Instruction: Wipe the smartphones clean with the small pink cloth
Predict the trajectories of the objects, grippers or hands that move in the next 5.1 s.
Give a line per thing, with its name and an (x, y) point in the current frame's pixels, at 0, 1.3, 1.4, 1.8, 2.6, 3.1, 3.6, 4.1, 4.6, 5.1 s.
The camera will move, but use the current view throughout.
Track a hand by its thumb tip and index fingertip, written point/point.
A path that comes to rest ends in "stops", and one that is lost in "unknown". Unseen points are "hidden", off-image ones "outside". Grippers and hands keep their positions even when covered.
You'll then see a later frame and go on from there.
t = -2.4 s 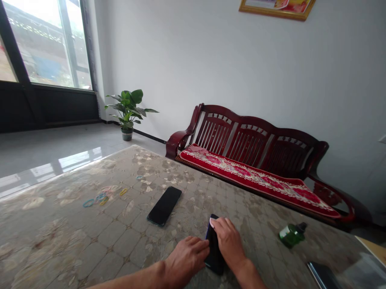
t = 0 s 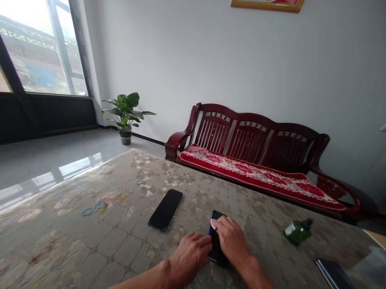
purple-backed smartphone: (218, 238) (219, 237) (219, 237) (219, 237) (218, 236) (219, 236) (218, 237) (218, 235) (212, 223) (212, 224)
small pink cloth: (213, 223) (221, 217) (220, 220) (217, 216) (218, 223) (216, 224) (227, 223) (229, 222) (230, 223) (213, 228)
left hand: (210, 260)/(211, 253) (208, 257)/(211, 251) (208, 258)/(211, 251) (208, 258)/(210, 252) (208, 256)/(210, 252) (208, 257)/(211, 250) (206, 230)/(225, 223) (209, 226)/(224, 219) (203, 234)/(204, 217) (203, 236)/(206, 216)
right hand: (218, 224)/(211, 224) (226, 219)/(217, 221) (225, 222)/(217, 223) (216, 221)/(213, 218) (219, 226)/(214, 224) (221, 225)/(214, 225) (231, 228)/(225, 221) (235, 227)/(228, 220) (235, 227)/(228, 221) (218, 233)/(211, 228)

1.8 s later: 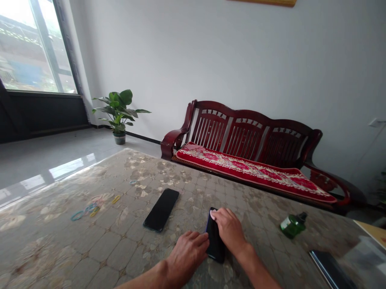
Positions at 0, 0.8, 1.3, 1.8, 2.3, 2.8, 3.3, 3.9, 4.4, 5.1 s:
purple-backed smartphone: (216, 234) (215, 234) (216, 234) (215, 235) (215, 233) (209, 221) stops
small pink cloth: (213, 214) (215, 221) (213, 222) (224, 221) (226, 219) (227, 220) (210, 226) (210, 215) (208, 211) (206, 214)
left hand: (206, 256)/(208, 250) (206, 254)/(208, 250) (205, 256)/(209, 248) (203, 229)/(222, 221) (206, 224)/(221, 217) (201, 233)/(201, 216) stops
right hand: (213, 219)/(210, 216) (216, 224)/(211, 222) (218, 223)/(211, 223) (228, 226)/(222, 219) (231, 224)/(225, 217) (232, 224)/(225, 219) (215, 231)/(208, 226) (213, 220)/(208, 216) (212, 214)/(208, 213) (210, 216)/(206, 216)

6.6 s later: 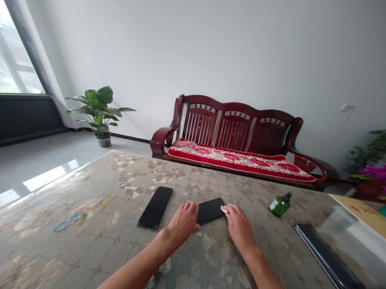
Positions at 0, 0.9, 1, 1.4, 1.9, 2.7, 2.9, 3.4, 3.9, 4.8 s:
purple-backed smartphone: (206, 212) (209, 210) (209, 210) (210, 206) (209, 205) (208, 205) (208, 205) (208, 202) (204, 202) (202, 201)
small pink cloth: (224, 209) (226, 198) (226, 198) (203, 202) (209, 197) (225, 193) (228, 201) (230, 196) (210, 189) (211, 201)
left hand: (199, 229)/(199, 212) (200, 212)/(197, 214) (199, 210)/(197, 213) (198, 207)/(196, 211) (196, 206)/(196, 208) (197, 206)/(196, 208) (197, 206)/(196, 208) (194, 206)/(195, 207) (198, 204)/(196, 208) (198, 196)/(199, 195)
right hand: (228, 211)/(223, 210) (230, 197)/(226, 199) (230, 197)/(226, 198) (208, 206)/(201, 200) (213, 202)/(207, 196) (230, 194)/(226, 192) (229, 195)/(225, 197) (230, 193)/(226, 192) (215, 193)/(208, 188) (212, 198)/(208, 196)

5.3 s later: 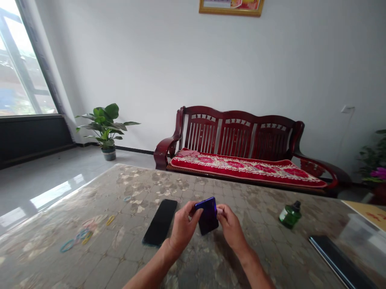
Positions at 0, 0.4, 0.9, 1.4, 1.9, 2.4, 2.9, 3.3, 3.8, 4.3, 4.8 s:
purple-backed smartphone: (207, 215) (204, 215) (205, 216) (208, 221) (212, 228) (211, 228) (212, 227) (210, 230) (213, 234) (217, 234) (219, 234)
small pink cloth: (220, 211) (217, 212) (217, 213) (216, 213) (208, 222) (230, 212) (233, 222) (223, 213) (215, 220) (214, 221) (216, 217)
left hand: (200, 209)/(200, 208) (197, 209)/(195, 207) (197, 209)/(196, 208) (197, 219)/(195, 220) (201, 226)/(201, 226) (201, 225)/(201, 225) (200, 226)/(200, 226) (201, 236)/(205, 223) (206, 255)/(211, 239) (207, 254)/(214, 246) (210, 254)/(214, 253)
right hand: (216, 212)/(213, 211) (214, 215)/(212, 210) (216, 219)/(213, 210) (221, 219)/(212, 214) (215, 225)/(204, 219) (234, 218)/(229, 210) (233, 221)/(229, 217) (226, 216)/(220, 213) (220, 223)/(212, 219) (219, 226)/(211, 221) (221, 221)/(214, 220)

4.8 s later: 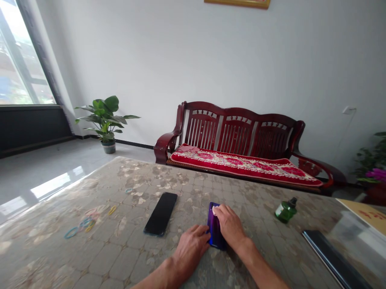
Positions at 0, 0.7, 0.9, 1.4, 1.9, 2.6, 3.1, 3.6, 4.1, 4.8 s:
small pink cloth: (215, 210) (214, 215) (215, 210) (211, 216) (212, 220) (216, 211) (211, 214) (214, 217) (216, 229) (216, 230)
left hand: (208, 244)/(211, 244) (210, 243)/(211, 245) (210, 243)/(211, 246) (209, 242)/(211, 246) (209, 241)/(209, 244) (209, 242)/(209, 244) (210, 239)/(210, 244) (209, 238)/(210, 243) (207, 238)/(213, 239) (209, 215)/(226, 213)
right hand: (219, 214)/(212, 213) (218, 218)/(211, 216) (219, 214)/(212, 213) (216, 218)/(210, 222) (218, 221)/(210, 224) (222, 214)/(213, 215) (216, 217)/(209, 220) (220, 219)/(213, 223) (222, 233)/(213, 234) (216, 242)/(212, 231)

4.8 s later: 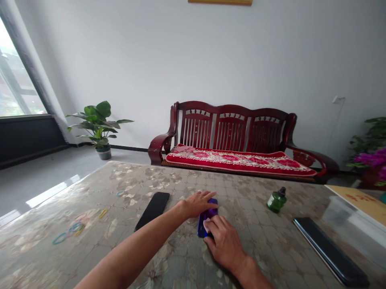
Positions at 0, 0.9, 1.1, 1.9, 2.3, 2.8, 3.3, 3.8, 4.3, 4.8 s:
purple-backed smartphone: (207, 218) (202, 217) (200, 217) (202, 218) (200, 218) (202, 219) (204, 224) (207, 226) (209, 223) (208, 222)
small pink cloth: (207, 225) (213, 220) (211, 219) (211, 207) (214, 214) (211, 212) (205, 209) (210, 208) (209, 202) (214, 200)
left hand: (202, 211)/(218, 207) (191, 225)/(193, 208) (194, 226)/(192, 211) (194, 229)/(194, 214) (197, 229)/(192, 216) (203, 232)/(195, 218) (200, 242)/(200, 231) (207, 245)/(204, 236) (208, 246)/(204, 234) (207, 242)/(203, 234)
right hand: (207, 236)/(203, 226) (216, 222)/(210, 222) (215, 222)/(209, 220) (213, 209)/(209, 211) (216, 216)/(212, 219) (213, 214)/(208, 216) (208, 211)/(203, 213) (213, 211)/(208, 211) (211, 205)/(206, 205) (216, 200)/(212, 201)

